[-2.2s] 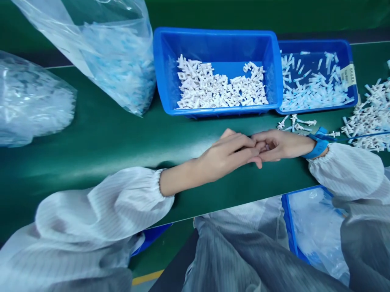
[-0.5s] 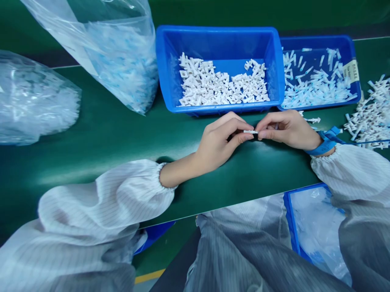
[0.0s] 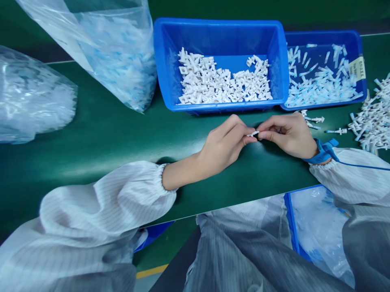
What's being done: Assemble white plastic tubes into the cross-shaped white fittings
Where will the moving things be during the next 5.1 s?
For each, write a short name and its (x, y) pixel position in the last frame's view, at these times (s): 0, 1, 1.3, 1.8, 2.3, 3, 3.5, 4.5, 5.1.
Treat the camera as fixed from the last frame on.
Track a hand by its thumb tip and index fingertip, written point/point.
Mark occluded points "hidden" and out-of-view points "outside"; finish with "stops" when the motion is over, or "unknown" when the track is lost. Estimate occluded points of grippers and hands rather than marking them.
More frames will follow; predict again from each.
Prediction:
white cross-shaped fitting: (252, 134) (252, 135) (254, 132) (253, 126) hidden hidden hidden hidden hidden
white cross-shaped fitting: hidden hidden hidden hidden hidden hidden hidden (242, 78) (262, 111)
left hand: (255, 138)/(252, 135) (256, 139)/(251, 139) (257, 134)/(255, 135) (259, 131)/(255, 129) (327, 112)/(349, 96) (233, 83)/(234, 82) unknown
right hand: (255, 133)/(255, 136) (254, 134)/(255, 140) (258, 137)/(257, 137) (266, 142)/(262, 146) (260, 152)/(256, 156) (260, 148)/(255, 154) (271, 134)/(262, 126) (261, 134)/(259, 133) (268, 127)/(262, 136)

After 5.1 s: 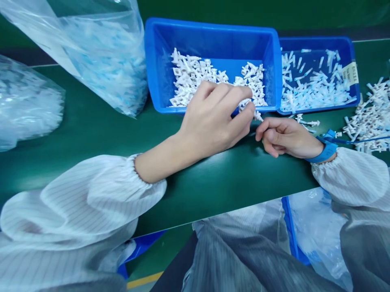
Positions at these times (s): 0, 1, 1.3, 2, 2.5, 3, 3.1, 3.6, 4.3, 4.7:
white cross-shaped fitting: (258, 116) (261, 134) (259, 138) (250, 145) (251, 141) (251, 138) (252, 136) (251, 141) stops
small bluish-white plastic tube: hidden (271, 139) (268, 139) (263, 140) (259, 140) (258, 137) (258, 137) (259, 139) stops
left hand: (249, 113)/(249, 112) (250, 128)/(247, 128) (252, 144)/(246, 145) (248, 146)/(242, 149) (249, 144)/(243, 144) (248, 142)/(248, 136) (247, 141)/(250, 135) (251, 147)/(254, 144) (253, 144)/(256, 143) (255, 144)/(256, 142)
right hand: (263, 133)/(258, 141) (271, 130)/(261, 149) (254, 143)/(261, 153) (256, 143)/(248, 149) (254, 147)/(253, 146) (253, 143)/(254, 148) (253, 142)/(256, 150) (255, 144)/(262, 153) (256, 147)/(258, 153) (256, 145)/(267, 152)

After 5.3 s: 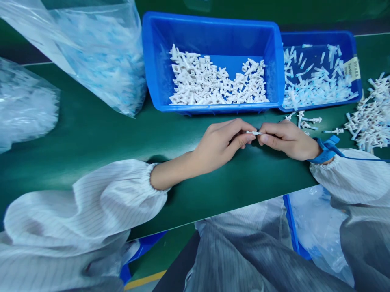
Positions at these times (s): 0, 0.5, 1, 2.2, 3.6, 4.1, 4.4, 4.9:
white cross-shaped fitting: (253, 133) (253, 136) (254, 141) (256, 140) (266, 124) hidden hidden hidden
small bluish-white plastic tube: (260, 134) (259, 136) (259, 140) (269, 138) hidden hidden hidden hidden
left hand: (255, 135)/(254, 137) (254, 141)/(255, 140) (250, 142)/(253, 146) (258, 140)/(254, 146) (264, 130)/(267, 119) (253, 77)/(249, 74) unknown
right hand: (257, 138)/(262, 146) (256, 140)/(261, 148) (256, 144)/(265, 150) (261, 146)/(259, 147) (246, 170)/(252, 170) (258, 170)/(247, 180) (252, 172)/(247, 178) (249, 165)/(242, 167)

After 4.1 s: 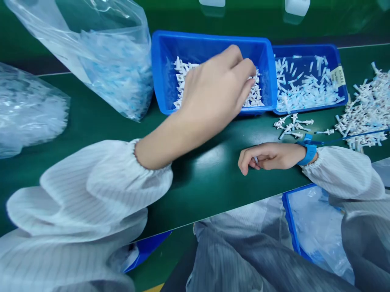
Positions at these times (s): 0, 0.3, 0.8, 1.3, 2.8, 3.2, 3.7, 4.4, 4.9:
white cross-shaped fitting: hidden hidden hidden (245, 149) (243, 141) (242, 142) (243, 137) (240, 135) (238, 133)
small bluish-white plastic tube: (256, 160) (253, 162) hidden hidden (251, 142) (249, 142) hidden hidden (245, 133)
right hand: (255, 169)/(245, 178) (250, 171)/(245, 176) (247, 164)/(240, 166) (250, 148)/(245, 143) (250, 144)/(248, 146) (247, 143)/(245, 145) (245, 137)/(242, 141) (242, 136)/(237, 140) (246, 135)/(241, 140)

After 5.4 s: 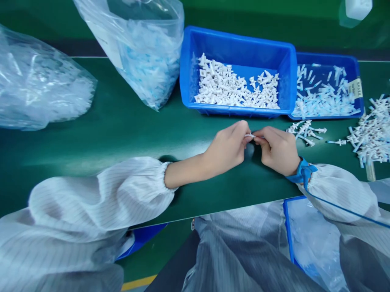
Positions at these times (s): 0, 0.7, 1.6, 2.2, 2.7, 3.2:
white cross-shaped fitting: (249, 135) (273, 156) hidden hidden hidden hidden
small bluish-white plastic tube: (255, 137) (281, 150) hidden hidden hidden hidden
small bunch of assembled white fittings: (306, 131) (306, 131) (306, 131) (318, 132) (335, 132) (366, 138)
left hand: (247, 136)/(248, 142) (260, 143)/(258, 139) (284, 155)/(298, 149) (309, 150)/(322, 141) (312, 153)/(320, 131) (347, 152)/(356, 129)
right hand: (257, 137)/(252, 143) (302, 124)/(298, 116) (318, 107)/(313, 102) (370, 144)/(364, 141) (357, 149)/(372, 139) (353, 149)/(363, 135)

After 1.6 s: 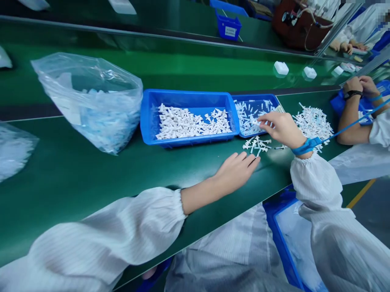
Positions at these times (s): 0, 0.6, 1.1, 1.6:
small bunch of assembled white fittings: (257, 145) (263, 142) (276, 140) (299, 139)
left hand: (248, 167)/(258, 159) (266, 157)/(273, 148) (271, 159)/(270, 141) (295, 152)/(294, 135)
right hand: (259, 125)/(255, 123) (302, 142)/(300, 141) (300, 148)/(307, 138) (297, 148)/(300, 137)

